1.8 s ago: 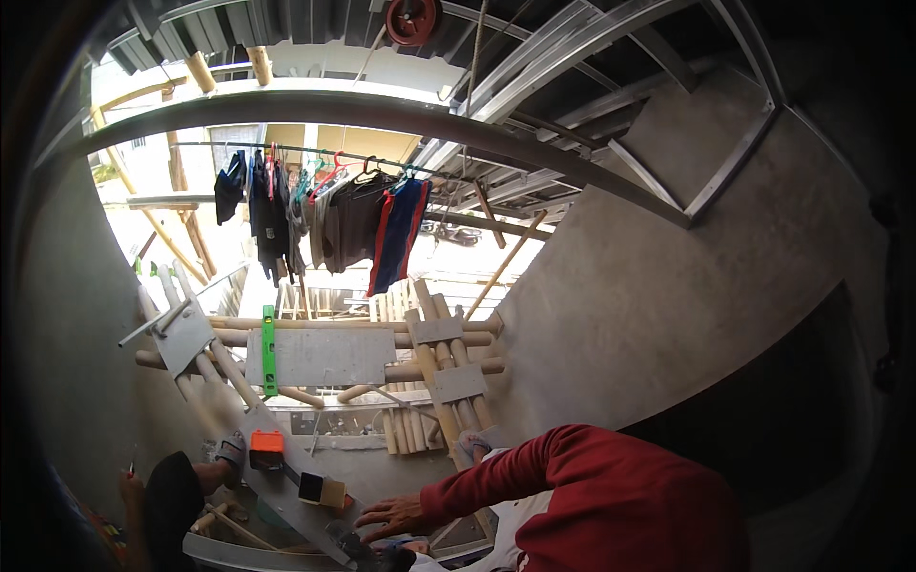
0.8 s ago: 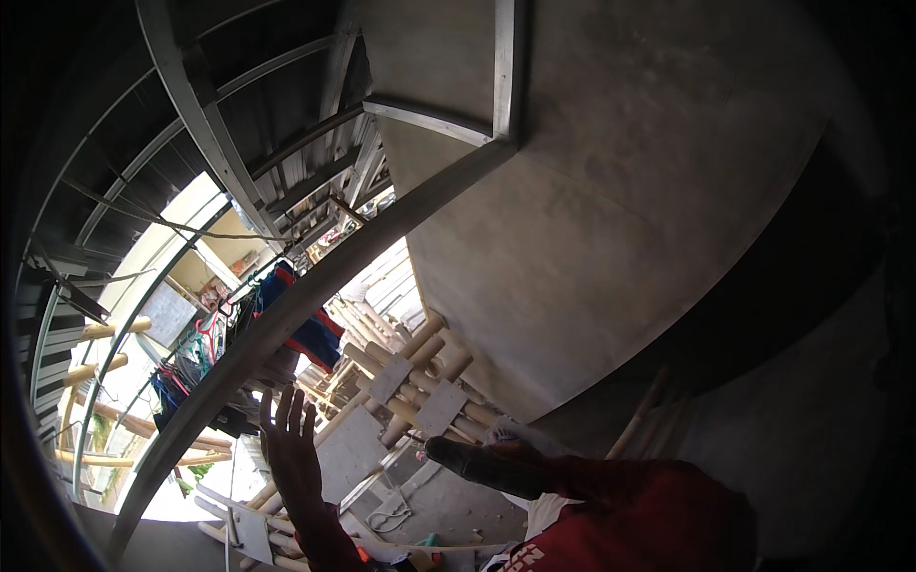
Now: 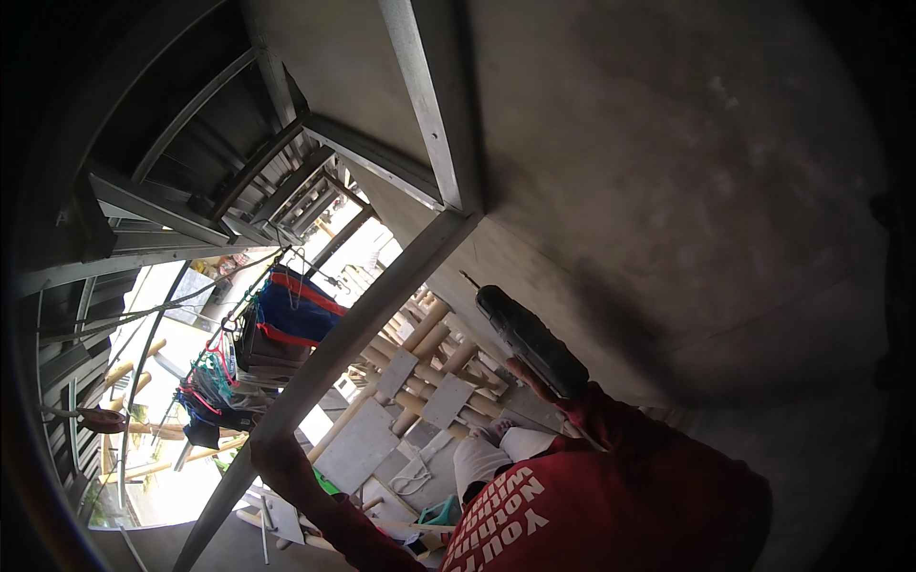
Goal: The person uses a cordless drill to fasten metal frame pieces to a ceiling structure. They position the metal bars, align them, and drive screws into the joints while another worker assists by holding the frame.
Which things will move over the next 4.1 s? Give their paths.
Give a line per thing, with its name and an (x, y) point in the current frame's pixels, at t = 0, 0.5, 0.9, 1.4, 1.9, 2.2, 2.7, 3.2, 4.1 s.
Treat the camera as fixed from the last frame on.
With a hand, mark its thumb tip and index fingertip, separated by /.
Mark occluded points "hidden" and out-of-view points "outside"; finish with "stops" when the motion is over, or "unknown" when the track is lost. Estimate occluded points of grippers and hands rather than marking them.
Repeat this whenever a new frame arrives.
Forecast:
black cordless drill: (532, 340) (517, 321) (470, 319) (463, 317) (486, 316) (524, 341) (547, 350) (550, 355) (448, 340)
long metal frame bar: (326, 365) (318, 356) (317, 358) (322, 358) (341, 349) (348, 343) (354, 343) (349, 359) (347, 356)
left hand: (277, 430)/(267, 422) (273, 432)/(260, 434) (277, 431)/(267, 431) (340, 378)/(338, 355) (410, 236)/(441, 244) (423, 216)/(468, 232) (426, 216)/(469, 221) (433, 216)/(472, 218) (414, 224)/(459, 215)
right hand: (509, 363)/(511, 345) (507, 348)/(472, 326) (434, 318)/(420, 317) (425, 316)/(410, 311) (441, 310)/(429, 298) (475, 352)/(475, 324) (502, 364)/(503, 333) (504, 371)/(524, 318) (418, 328)/(437, 288)

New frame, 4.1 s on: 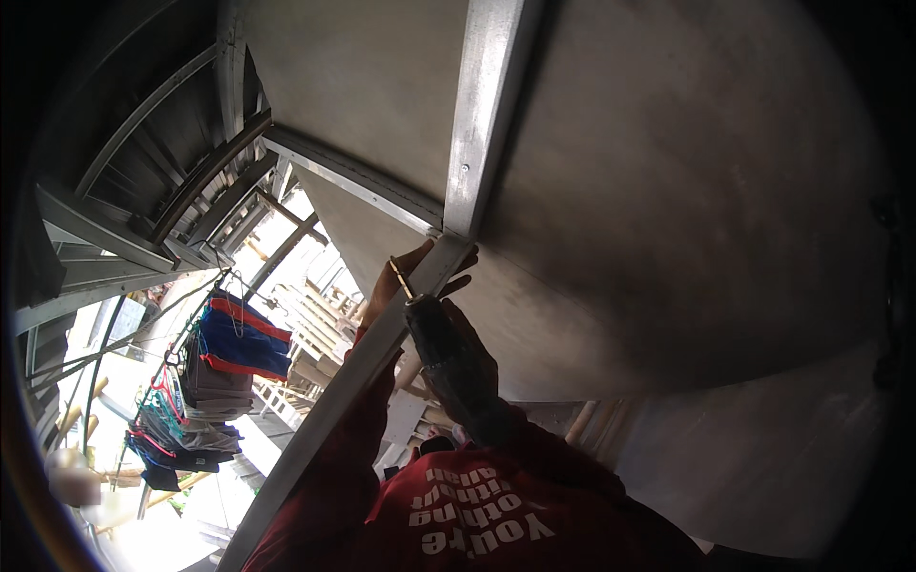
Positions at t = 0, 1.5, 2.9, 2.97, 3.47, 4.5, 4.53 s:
black cordless drill: (455, 365) (489, 344) (470, 342) (473, 338) (467, 334) stops
long metal frame bar: (343, 392) (294, 454) (300, 451) (293, 466) (317, 429) stops
left hand: (413, 251)/(456, 241) (421, 491)/(417, 483) (375, 449)/(374, 445) (352, 394)/(353, 388) (348, 249)/(353, 255) (368, 246)/(367, 255) (369, 245)/(369, 251)
right hand: (425, 356)/(436, 314) (428, 360)/(435, 292) (422, 369)/(427, 306) stops

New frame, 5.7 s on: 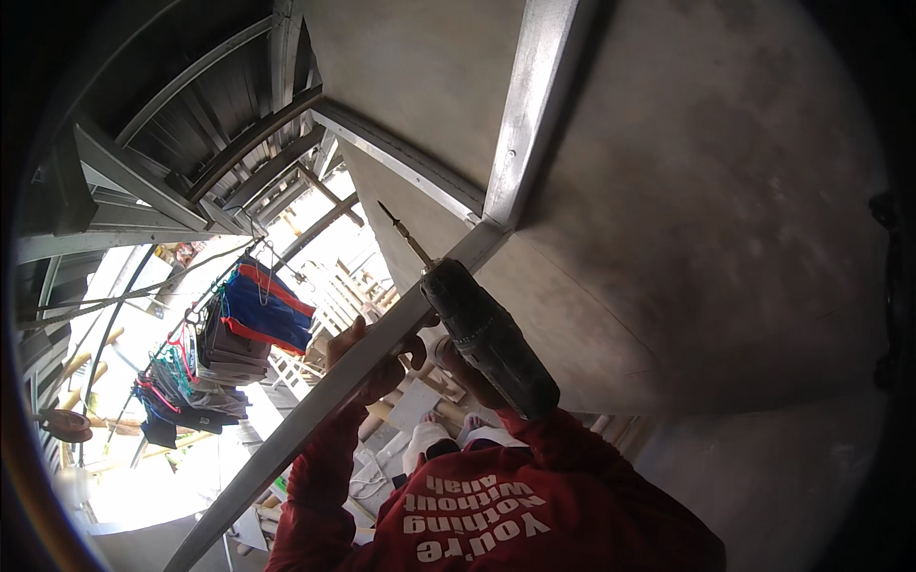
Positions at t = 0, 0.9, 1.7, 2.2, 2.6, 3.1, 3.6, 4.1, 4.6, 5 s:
black cordless drill: (487, 337) (505, 385) (481, 354) (476, 349) (455, 350) (453, 350) (458, 357) (459, 356) (478, 379) (503, 372)
long metal frame bar: (336, 389) (350, 380) (349, 385) (347, 386) (349, 384) (351, 380) (354, 375) (353, 374) (350, 379) (341, 377)
black screw: (386, 212) (500, 249) (490, 237) (489, 236) (482, 240) (480, 239) (483, 244) (483, 239) (498, 244) (516, 252)
left hand: (351, 309)/(411, 335) (374, 323)/(425, 322) (380, 324)/(420, 329) (381, 323)/(420, 331) (380, 322)/(419, 329) (376, 326)/(421, 324) (376, 324)/(417, 323) (378, 325)/(420, 325) (376, 327)/(423, 320) (371, 326)/(422, 316)
right hand: (445, 348)/(446, 323) (483, 374)/(505, 339) (468, 361)/(492, 332) (476, 358)/(506, 324) (447, 372)/(496, 306) (444, 370)/(493, 300) (452, 379)/(494, 309) (459, 372)/(494, 310) (477, 383)/(509, 332) (496, 369)/(525, 329)

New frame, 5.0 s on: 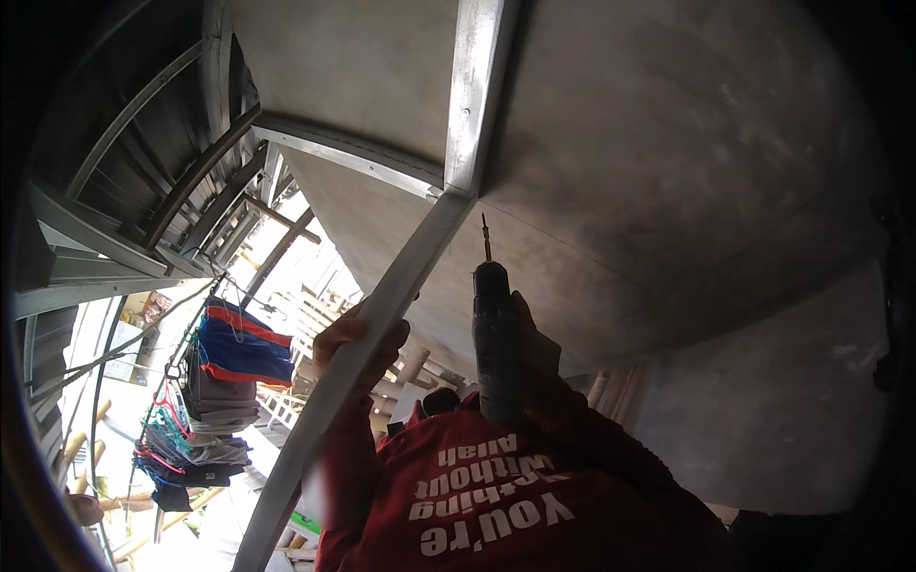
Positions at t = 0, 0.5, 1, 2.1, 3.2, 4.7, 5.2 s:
black cordless drill: (498, 343) (481, 334) (480, 333) hidden (479, 340) (455, 328) (448, 326)
long metal frame bar: (335, 383) (324, 392) (324, 390) (261, 564) (356, 376) stops
black screw: (484, 220) (473, 214) (474, 213) hidden (467, 208) (448, 210) (435, 211)
left hand: (355, 321)/(403, 301) (348, 314)/(397, 304) (349, 317)/(397, 306) (411, 272)/(434, 282) (360, 323)/(404, 309) (370, 314)/(411, 306) (374, 320)/(411, 311)
right hand: (490, 341)/(510, 294) (472, 337)/(492, 294) (467, 339)/(484, 297) (382, 327)/(374, 282) (464, 352)/(493, 288) (454, 336)/(477, 269) (445, 338)/(463, 259)

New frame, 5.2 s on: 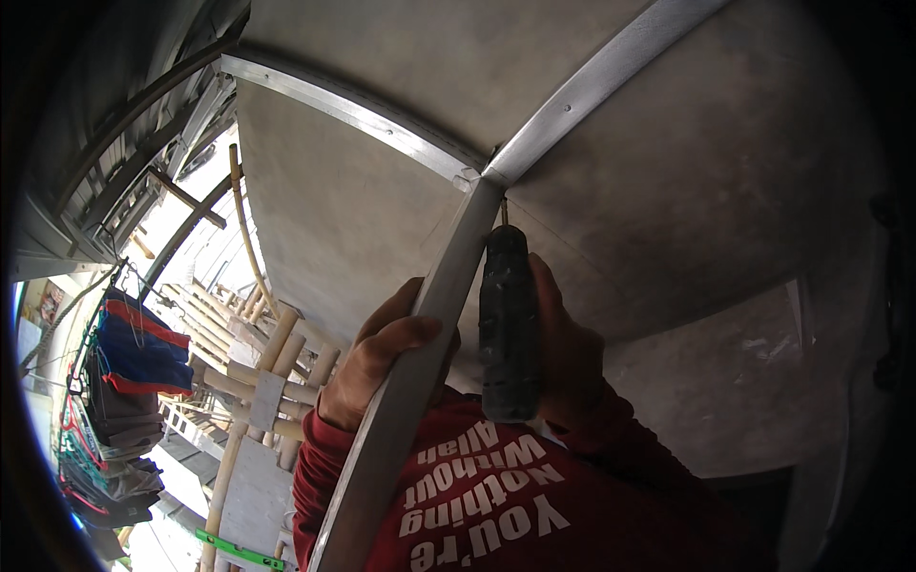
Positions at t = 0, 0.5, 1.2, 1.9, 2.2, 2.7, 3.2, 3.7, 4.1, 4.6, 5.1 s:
black cordless drill: (510, 323) (515, 321) (523, 306) (598, 351) (596, 373) (593, 376) (583, 377) (570, 380) (586, 377) (578, 401) (551, 439)
long metal frame bar: (401, 392) (400, 396) (396, 396) (363, 401) (335, 408) (246, 466) stops
black screw: hidden hidden hidden hidden hidden hidden hidden hidden (455, 429) (460, 435) (441, 507)
left hand: (425, 319)/(447, 308) (443, 367)/(444, 331) (451, 368)/(446, 328) (425, 311)/(446, 306) (406, 317)/(453, 300) (458, 446)/(461, 439) (466, 457)/(467, 451) (468, 460)/(468, 451) (454, 434)/(455, 424) (439, 451)/(442, 436) (431, 521)/(420, 509)
right hand: (497, 337)/(537, 251) (500, 337)/(540, 253) (505, 314)/(543, 234) (582, 347)/(601, 283) (570, 373)/(589, 318) (574, 389)/(575, 332) (569, 394)/(567, 342) (559, 399)/(553, 347) (569, 397)/(571, 345) (571, 429)/(545, 386) (552, 448)/(504, 430)

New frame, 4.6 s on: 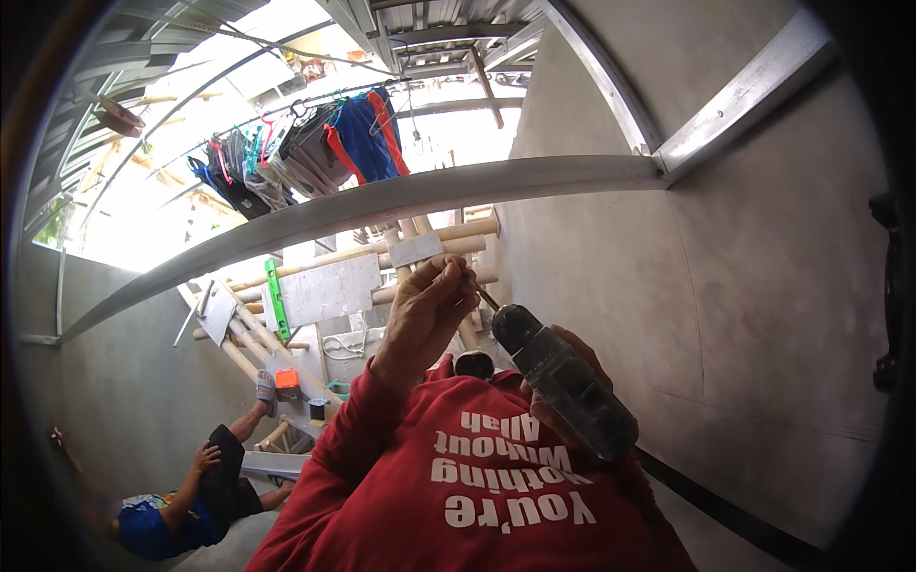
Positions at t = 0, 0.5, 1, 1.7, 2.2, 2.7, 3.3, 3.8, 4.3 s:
black cordless drill: (564, 380) (510, 368) (491, 255) (417, 9) (392, 92) (449, 166) (511, 194) stops
long metal frame bar: (343, 210) (343, 210) (343, 210) (343, 210) (343, 210) (343, 210) (502, 307) stops
black screw: (469, 279) (399, 287) outside outside (553, 15) (581, 146) (626, 176) stops
left hand: (447, 267)/(460, 264) (383, 282)/(391, 270) (443, 432)/(384, 168) (373, 117)/(375, 52) (388, 105)/(394, 88) (467, 171)/(467, 166) (512, 204)/(531, 172) stops
right hand: (534, 397)/(556, 331) (502, 375)/(495, 314) (467, 257)/(471, 195) (343, 88)/outside (387, 125)/(455, 53) (631, 213)/(641, 211) (602, 185)/(602, 189) (609, 187)/(606, 190) (612, 186)/(611, 187)

